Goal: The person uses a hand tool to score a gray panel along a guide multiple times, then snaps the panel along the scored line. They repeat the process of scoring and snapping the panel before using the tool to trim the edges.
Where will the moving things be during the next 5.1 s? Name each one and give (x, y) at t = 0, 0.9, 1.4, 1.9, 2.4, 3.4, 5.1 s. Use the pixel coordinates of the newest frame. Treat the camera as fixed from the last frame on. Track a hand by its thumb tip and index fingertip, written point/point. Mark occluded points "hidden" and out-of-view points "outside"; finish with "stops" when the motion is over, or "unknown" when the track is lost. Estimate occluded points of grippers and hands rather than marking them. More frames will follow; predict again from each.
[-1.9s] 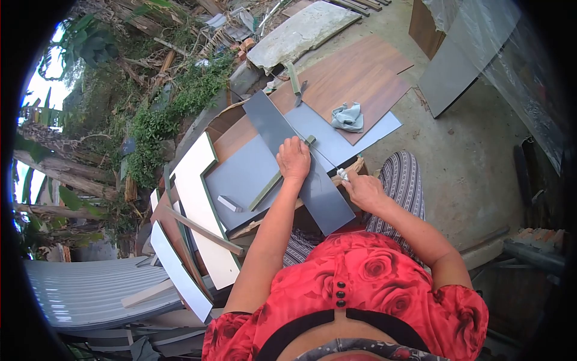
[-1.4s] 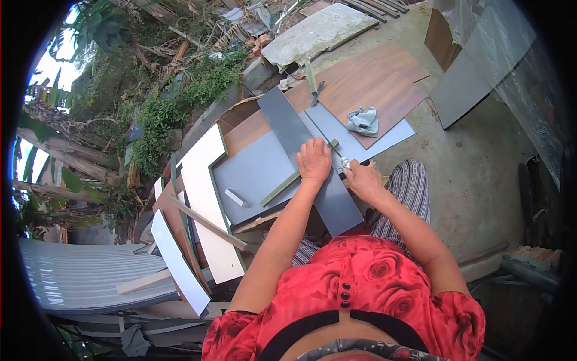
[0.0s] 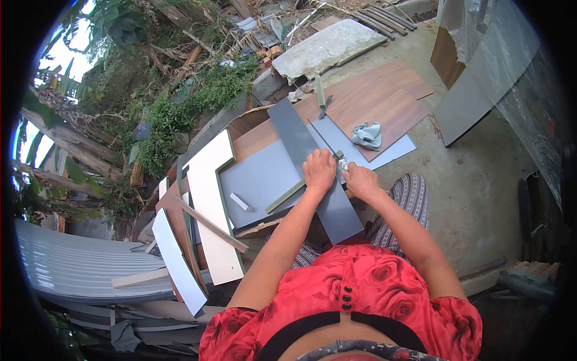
thin hand saw with white cloth-wrapped handle: (334, 153) (358, 185) (358, 187) (349, 173) (346, 170) (335, 155) (338, 159)
right hand: (345, 174)/(353, 174) (370, 209)/(377, 207) (368, 211)/(376, 210) (361, 199)/(369, 198) (357, 193)/(365, 192) (346, 176)/(354, 177) (350, 181)/(357, 181)

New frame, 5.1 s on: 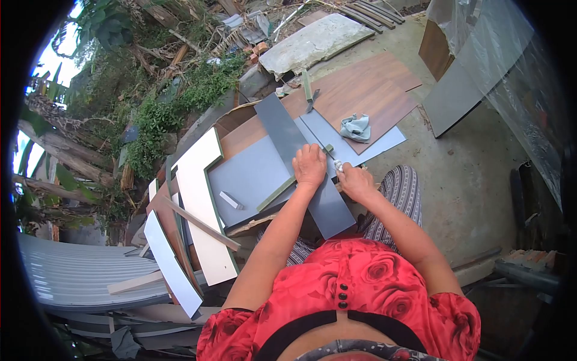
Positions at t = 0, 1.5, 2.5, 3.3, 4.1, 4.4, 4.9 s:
thin hand saw with white cloth-wrapped handle: (327, 153) (352, 184) (331, 157) (353, 185) (344, 168) (346, 171) (345, 175)
right hand: (339, 175)/(347, 174) (363, 207)/(370, 205) (342, 177)/(349, 177) (365, 208)/(372, 207) (357, 187)/(362, 192) (362, 184)/(359, 198) (357, 197)/(362, 189)

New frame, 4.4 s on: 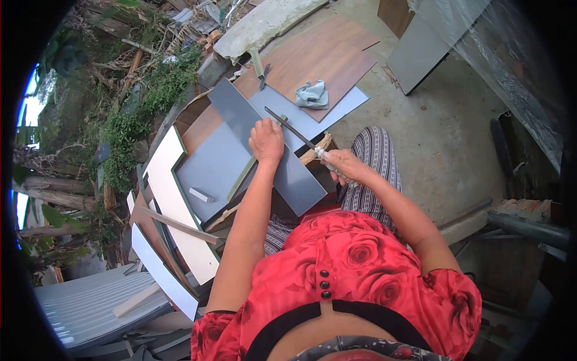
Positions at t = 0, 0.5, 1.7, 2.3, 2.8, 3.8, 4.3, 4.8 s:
thin hand saw with white cloth-wrapped handle: (306, 142) (306, 146) (278, 120) (278, 121) (286, 127) (313, 151) (313, 152) (299, 138)
right hand: (325, 153)/(326, 168) (322, 167)/(326, 157) (292, 138)/(301, 137) (293, 139)/(301, 138) (302, 146)/(311, 144) (332, 174)/(339, 172) (331, 176)/(340, 174) (317, 160)/(325, 157)

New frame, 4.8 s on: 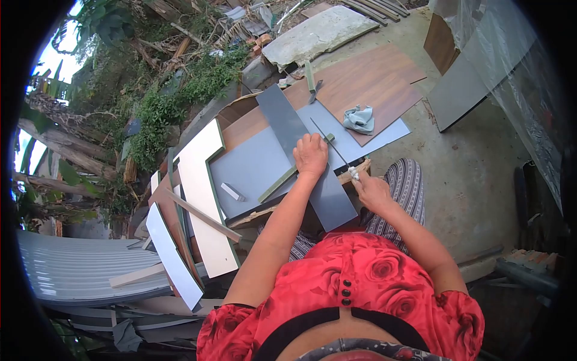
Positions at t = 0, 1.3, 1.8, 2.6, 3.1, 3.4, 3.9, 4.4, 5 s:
thin hand saw with white cloth-wrapped handle: (342, 158) (353, 173) (337, 152) (358, 177) (353, 171) (334, 147) (346, 162) (356, 176) (355, 175)
right hand: (355, 182)/(363, 181) (366, 200)/(374, 199) (350, 175)/(357, 174) (370, 204)/(378, 203) (365, 198)/(372, 196) (347, 169)/(354, 168) (360, 185)/(367, 184) (369, 204)/(377, 204) (368, 201)/(376, 201)

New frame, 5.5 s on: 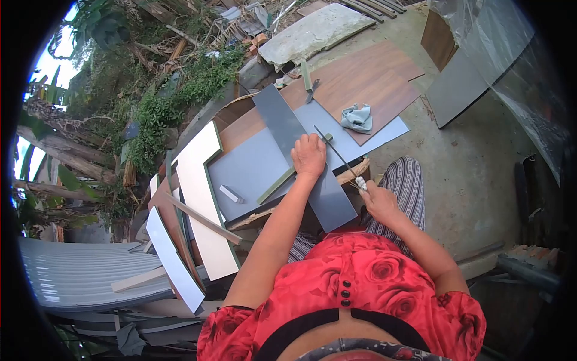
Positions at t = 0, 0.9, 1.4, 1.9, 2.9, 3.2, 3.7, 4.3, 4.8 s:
thin hand saw with white cloth-wrapped handle: (347, 166) (336, 152) (352, 172) (352, 171) (331, 146) (352, 171) (341, 158) (337, 153) (328, 143)
right hand: (362, 192)/(369, 190) (349, 174)/(356, 172) (366, 199)/(374, 198) (365, 197)/(372, 195) (344, 168)/(351, 167) (365, 197)/(372, 195) (355, 182)/(362, 180) (351, 176)/(359, 175) (343, 167)/(351, 166)

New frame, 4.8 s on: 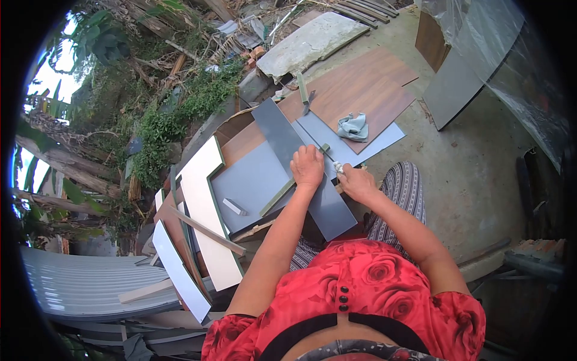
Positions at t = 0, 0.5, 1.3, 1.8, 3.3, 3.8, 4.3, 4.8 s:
thin hand saw with white cloth-wrapped handle: (325, 153) (333, 162) (349, 176) (330, 158) (342, 170) (335, 164) (331, 160) (347, 179)
right hand: (341, 176)/(348, 174) (347, 183)/(355, 182) (365, 202)/(373, 200) (341, 178)/(349, 175) (354, 192)/(363, 191) (349, 186)/(358, 187) (344, 179)/(353, 179) (359, 202)/(369, 200)

